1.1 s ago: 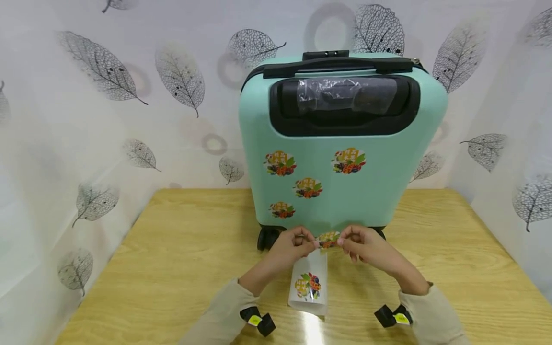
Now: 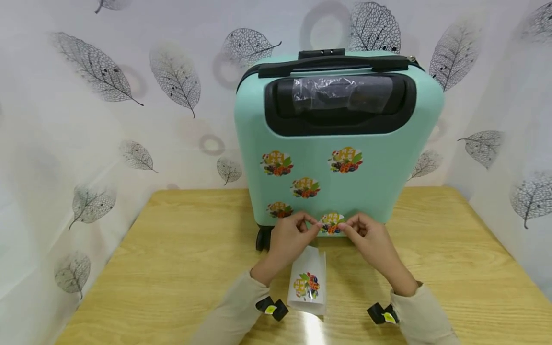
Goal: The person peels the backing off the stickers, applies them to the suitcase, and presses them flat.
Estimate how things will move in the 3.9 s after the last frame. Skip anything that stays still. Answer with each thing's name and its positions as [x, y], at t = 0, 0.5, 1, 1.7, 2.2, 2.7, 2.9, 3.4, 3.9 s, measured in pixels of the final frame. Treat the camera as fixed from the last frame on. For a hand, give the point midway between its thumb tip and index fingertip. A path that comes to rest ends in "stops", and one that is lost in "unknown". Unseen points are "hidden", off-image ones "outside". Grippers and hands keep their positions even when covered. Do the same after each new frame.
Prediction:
left hand: [321, 227] [319, 222] [318, 220] [317, 220] [325, 222] [331, 216] [331, 217] [327, 223] [327, 230]
right hand: [342, 230] [342, 226] [342, 223] [344, 225] [337, 225] [333, 217] [341, 216] [342, 221] [337, 227]

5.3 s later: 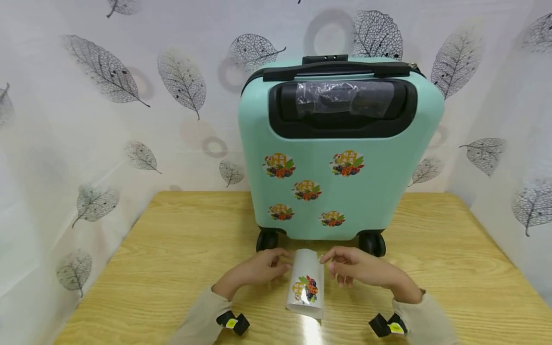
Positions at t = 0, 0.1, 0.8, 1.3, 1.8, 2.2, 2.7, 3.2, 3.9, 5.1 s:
colorful fruit sticker: [305, 289] [305, 289] [305, 289] [305, 291] [308, 292] [309, 296] [307, 296] [310, 299] [312, 298] [311, 294]
left hand: [292, 265] [292, 267] [290, 273] [290, 278] [293, 283] [298, 286] stops
right hand: [325, 266] [323, 269] [315, 284] [314, 290] [311, 295] stops

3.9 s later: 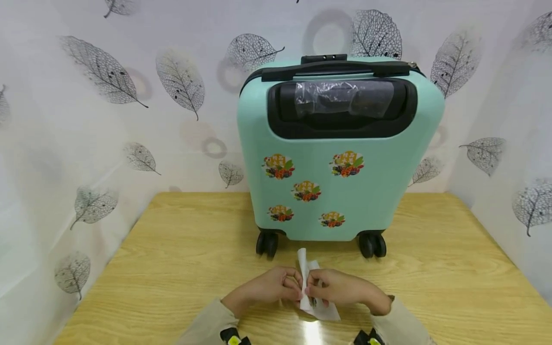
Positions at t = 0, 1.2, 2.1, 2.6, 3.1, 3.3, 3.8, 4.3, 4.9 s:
colorful fruit sticker: [312, 300] [311, 295] [313, 296] [312, 295] [312, 289] [314, 284] [318, 283] [322, 281] [330, 279]
white sticker backing sheet: [309, 287] [309, 284] [309, 283] [309, 281] [310, 279] [311, 276] stops
left hand: [303, 294] [301, 290] [303, 290] [302, 289] [300, 286] [299, 285] stops
right hand: [308, 295] [309, 295] [309, 292] [309, 292] [316, 288] [320, 286] [326, 285] [332, 282] [343, 279]

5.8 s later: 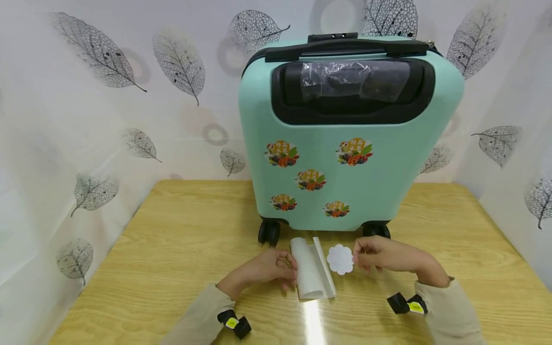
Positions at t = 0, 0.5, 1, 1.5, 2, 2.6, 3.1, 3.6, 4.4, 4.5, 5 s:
colorful fruit sticker: [341, 260] [337, 262] [333, 260] [333, 257] [334, 252] [334, 243] [331, 242] [330, 241] [328, 240] [328, 239] [342, 231]
left hand: [296, 275] [303, 272] [319, 274] [329, 274] [326, 266] [325, 253] [319, 244] [317, 244] [316, 244] [317, 244] [329, 234]
right hand: [357, 262] [351, 264] [349, 263] [347, 263] [347, 259] [349, 254] [354, 250] [342, 248] [343, 246] [344, 247] [353, 238]

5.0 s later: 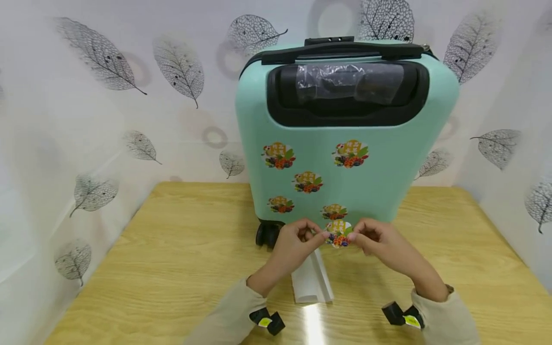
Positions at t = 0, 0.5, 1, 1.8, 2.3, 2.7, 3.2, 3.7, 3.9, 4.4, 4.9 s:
colorful fruit sticker: [339, 234] [355, 217] [369, 198] [376, 190] stops
left hand: [326, 236] [342, 220] [354, 202] [361, 194] [362, 191] [360, 191] [363, 192] [376, 191] [377, 187] [375, 195] [368, 206]
right hand: [350, 241] [366, 224] [380, 206] [390, 199] [391, 197] [392, 198] [390, 198] [381, 193] [379, 190] [382, 197] [382, 208]

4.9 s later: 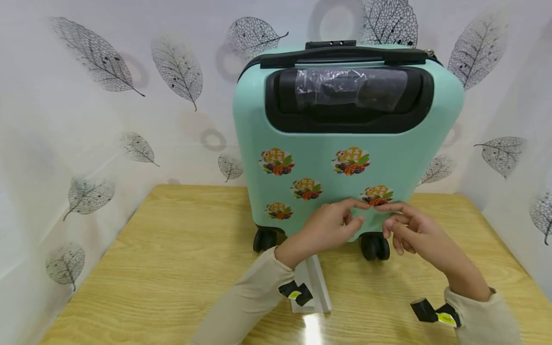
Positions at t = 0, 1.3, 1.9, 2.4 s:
left hand: [369, 213] [373, 197] [377, 195] [368, 208]
right hand: [382, 216] [396, 201] [394, 199] [390, 210]

